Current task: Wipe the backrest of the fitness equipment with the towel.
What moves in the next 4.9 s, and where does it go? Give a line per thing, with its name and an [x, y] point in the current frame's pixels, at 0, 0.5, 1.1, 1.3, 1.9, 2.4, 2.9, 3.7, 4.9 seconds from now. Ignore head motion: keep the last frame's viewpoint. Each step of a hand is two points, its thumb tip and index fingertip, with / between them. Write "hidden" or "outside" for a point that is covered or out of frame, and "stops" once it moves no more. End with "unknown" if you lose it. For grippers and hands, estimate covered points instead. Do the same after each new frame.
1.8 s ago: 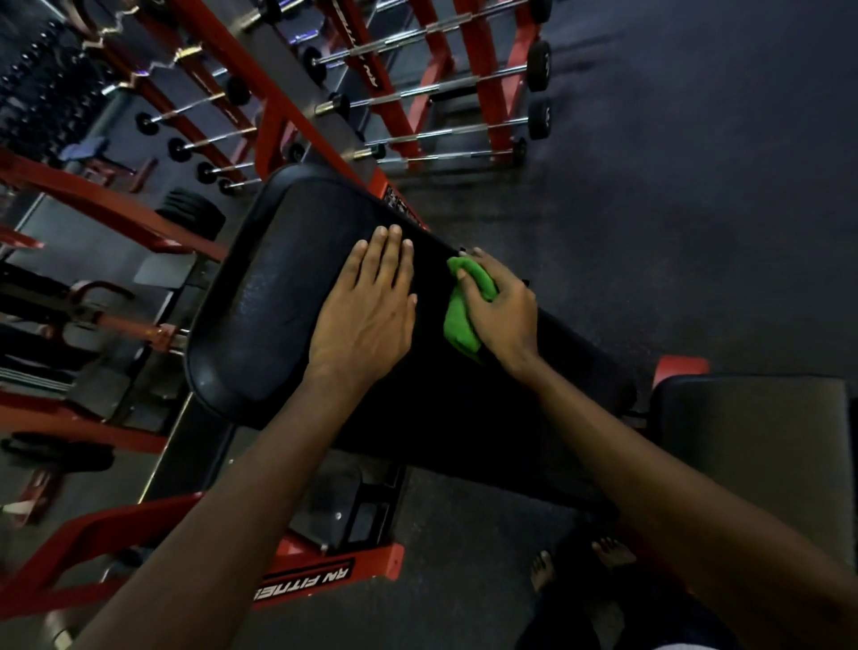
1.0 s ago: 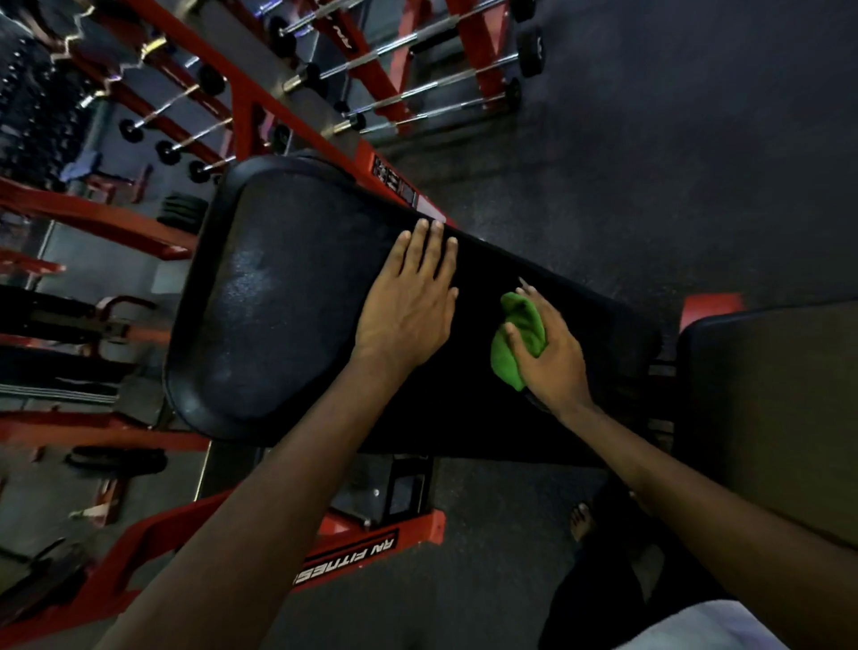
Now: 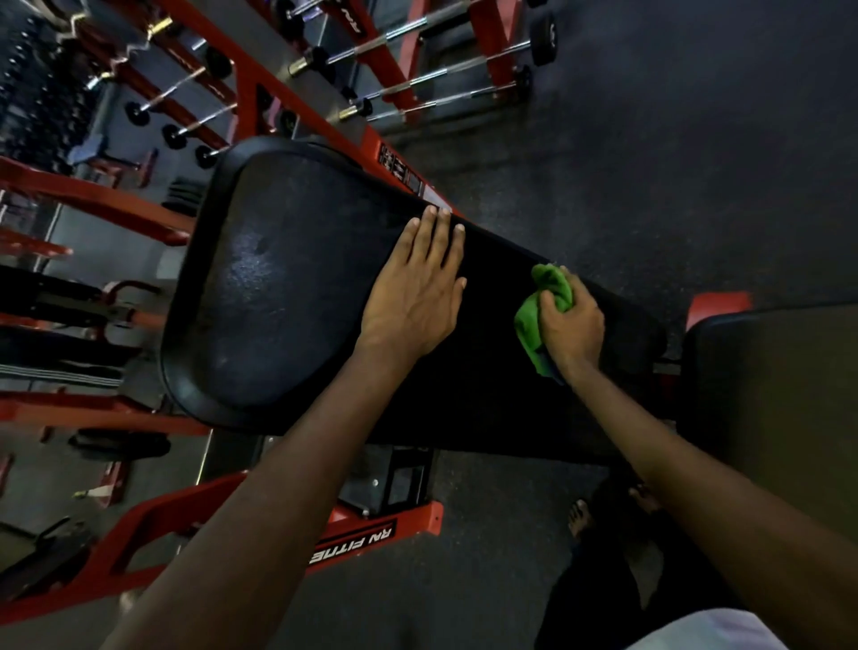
green towel: [540, 315] [512, 328] [532, 346] [558, 318] [535, 326] [554, 320] [560, 305] [579, 291] [604, 285]
left hand: [464, 271]/[454, 214] [463, 270]/[453, 214] [486, 278]/[485, 227] [491, 280]/[489, 227] [507, 286]/[505, 232] [518, 286]/[520, 232] [526, 278]/[528, 227] [536, 276]/[540, 227] [554, 281]/[552, 239]
right hand: [545, 296]/[556, 269] [514, 294]/[524, 267] [540, 321]/[548, 296] [565, 288]/[574, 277] [541, 311]/[552, 287] [559, 289]/[567, 291] [566, 280]/[582, 268] [573, 272]/[593, 262] [591, 269]/[606, 262]

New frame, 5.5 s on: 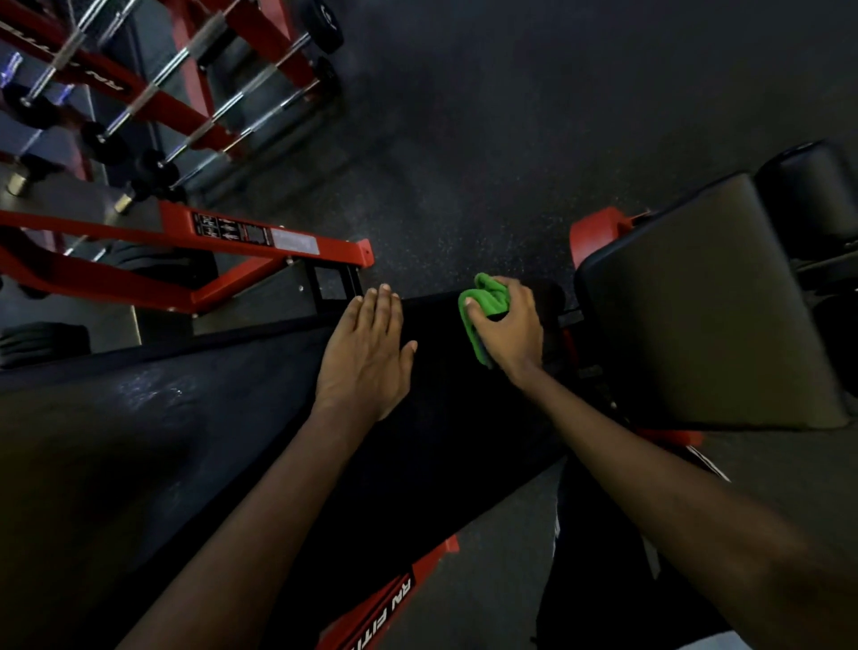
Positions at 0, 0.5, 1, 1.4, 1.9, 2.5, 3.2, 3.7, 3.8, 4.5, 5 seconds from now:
green towel: [481, 310] [488, 303] [482, 311] [489, 340] [507, 317] [506, 303] [510, 324] [529, 314] [525, 322] [527, 323] [533, 298]
left hand: [414, 335]/[391, 287] [418, 333]/[394, 286] [422, 330]/[396, 286] [429, 329]/[404, 285] [438, 324]/[411, 285] [449, 322]/[420, 287] [458, 322]/[429, 290] [475, 319]/[452, 285] [477, 319]/[455, 285] [489, 317]/[481, 278] [488, 318]/[480, 280]
right hand: [461, 309]/[479, 284] [474, 292]/[493, 276] [472, 299]/[488, 279] [477, 338]/[495, 312] [495, 311]/[512, 298] [495, 288]/[512, 281] [497, 328]/[514, 307] [521, 306]/[538, 293] [512, 323]/[529, 306] [522, 312]/[530, 299] [528, 284]/[535, 279]

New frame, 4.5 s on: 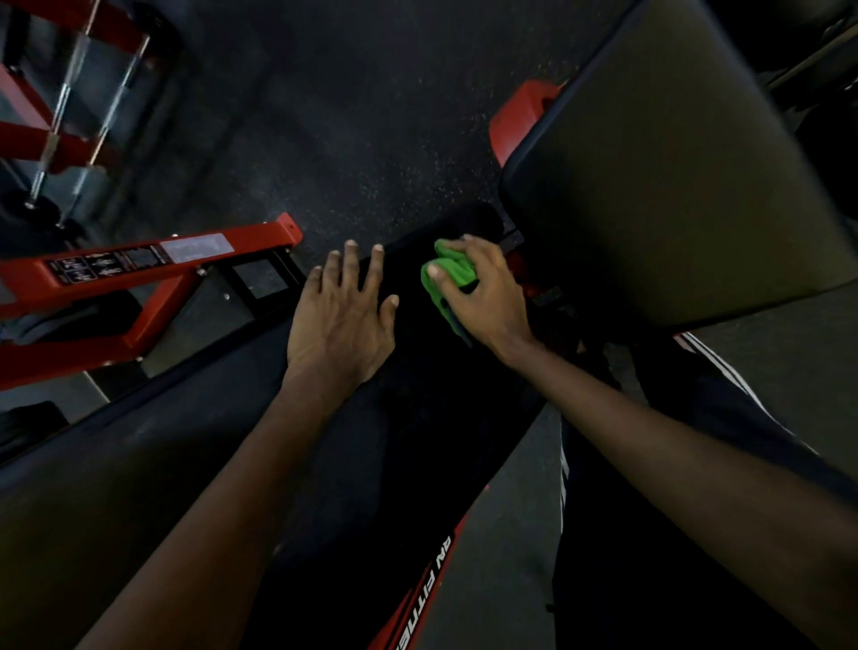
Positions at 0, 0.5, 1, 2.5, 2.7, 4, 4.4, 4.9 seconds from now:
green towel: [448, 279] [448, 243] [467, 279] [466, 237] [474, 258] [501, 402] [508, 383] [475, 428]
left hand: [391, 292]/[368, 243] [393, 293]/[370, 245] [395, 290]/[375, 244] [402, 291]/[386, 241] [401, 289]/[386, 240] [403, 289]/[386, 242] [400, 293]/[382, 249] [374, 328]/[361, 273]
right hand: [435, 269]/[443, 246] [434, 228]/[445, 216] [453, 266]/[465, 248] [453, 223]/[467, 221] [466, 253]/[476, 246] [483, 407]/[493, 378] [493, 382]/[505, 361] [459, 409]/[473, 383]

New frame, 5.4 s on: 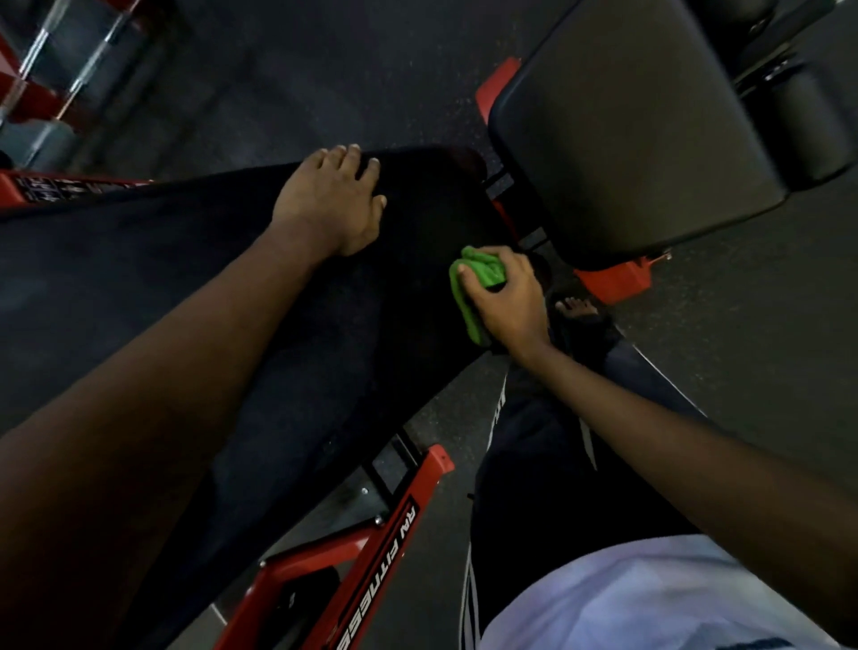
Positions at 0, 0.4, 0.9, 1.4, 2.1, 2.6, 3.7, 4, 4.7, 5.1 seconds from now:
green towel: [475, 285] [519, 251] [469, 293] [444, 322] [390, 374] [431, 297] [467, 293] [409, 319] [313, 249] [310, 229]
left hand: [382, 194]/[369, 152] [383, 193]/[369, 148] [386, 193]/[372, 149] [342, 222]/[314, 166] [348, 215]/[324, 159] [349, 215]/[325, 160] [344, 216]/[316, 168] [281, 265]/[229, 204] [207, 316]/[124, 245] [174, 358]/[92, 278]
right hand: [460, 269]/[474, 254] [518, 229]/[528, 236] [460, 273]/[469, 255] [428, 314]/[436, 285] [370, 384]/[374, 335] [414, 282]/[424, 255] [451, 277]/[461, 256] [388, 310]/[394, 280] [279, 253]/[294, 229] [269, 204]/[292, 188]

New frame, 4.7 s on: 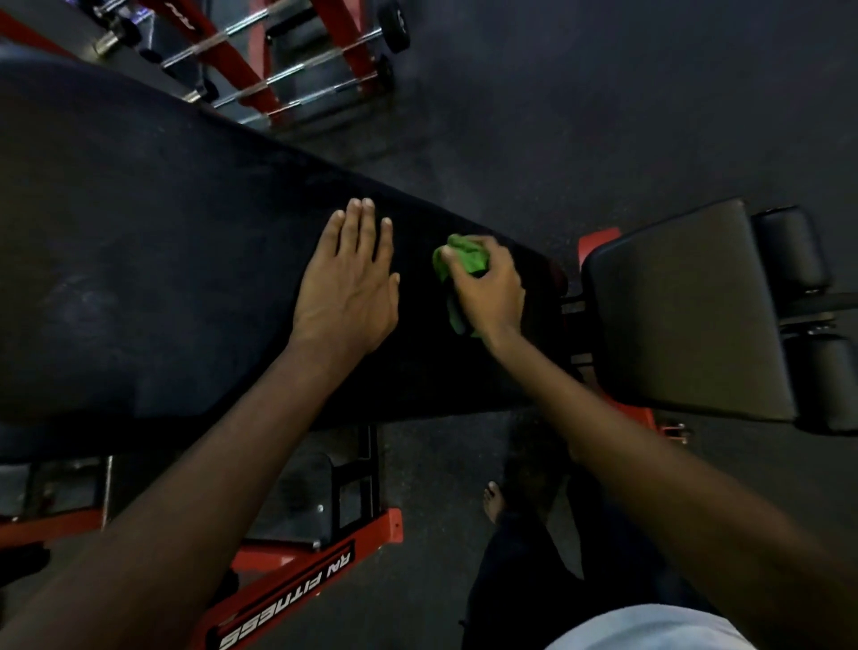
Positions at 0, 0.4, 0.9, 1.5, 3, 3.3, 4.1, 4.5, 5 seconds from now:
green towel: [460, 267] [460, 256] [414, 336] [404, 350] [365, 298] [276, 354] [138, 281] [50, 198] outside
left hand: [396, 267]/[379, 208] [377, 276]/[364, 215] [377, 277]/[364, 214] [326, 295]/[318, 226] [87, 350]/[40, 245] [86, 349]/[51, 265] [12, 354]/outside [9, 367]/outside [23, 376]/outside
right hand: [442, 258]/[453, 250] [449, 229]/[461, 228] [393, 339]/[404, 303] [384, 350]/[395, 320] [342, 256]/[355, 256] [246, 329]/[252, 308] [54, 242]/[66, 189] outside outside

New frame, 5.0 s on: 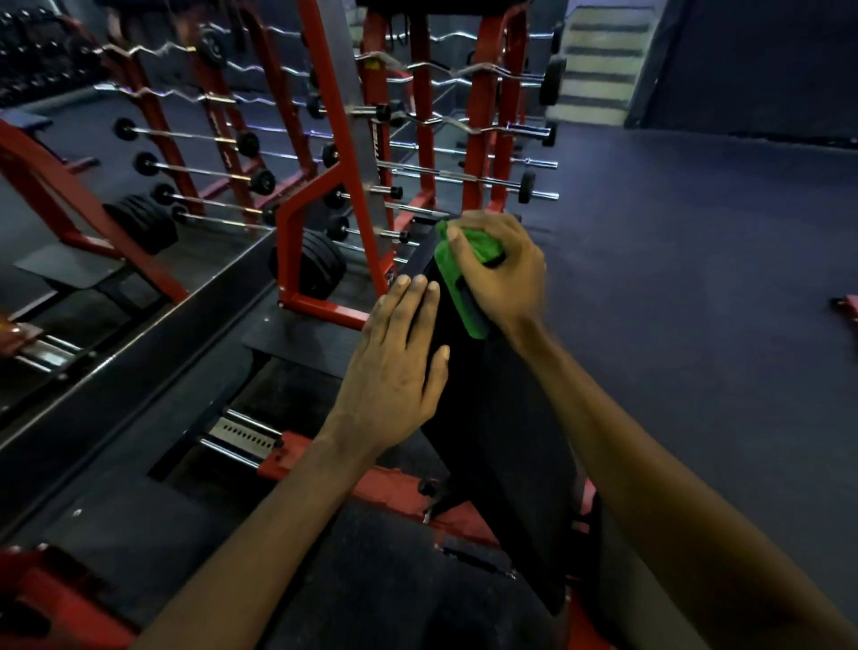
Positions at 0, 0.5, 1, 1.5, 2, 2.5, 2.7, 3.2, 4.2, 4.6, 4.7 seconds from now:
green towel: [464, 269] [460, 285] [497, 301] [483, 336] [467, 298] [469, 387] [473, 412] [505, 308] [470, 283] [508, 304] [510, 314]
left hand: [439, 343]/[422, 285] [437, 342]/[421, 285] [437, 343]/[420, 286] [437, 341]/[423, 285] [442, 344]/[421, 286] [436, 340]/[428, 287] [435, 340]/[427, 289] [437, 340]/[428, 289] [443, 344]/[429, 302] stops
right hand: [456, 228]/[456, 220] [451, 247]/[453, 239] [496, 269]/[496, 265] [474, 316]/[475, 301] [463, 285]/[463, 273] [462, 366]/[463, 353] [471, 400]/[469, 381] [515, 282]/[512, 285] [475, 245]/[476, 240] [522, 278]/[518, 279] [523, 284]/[519, 287]

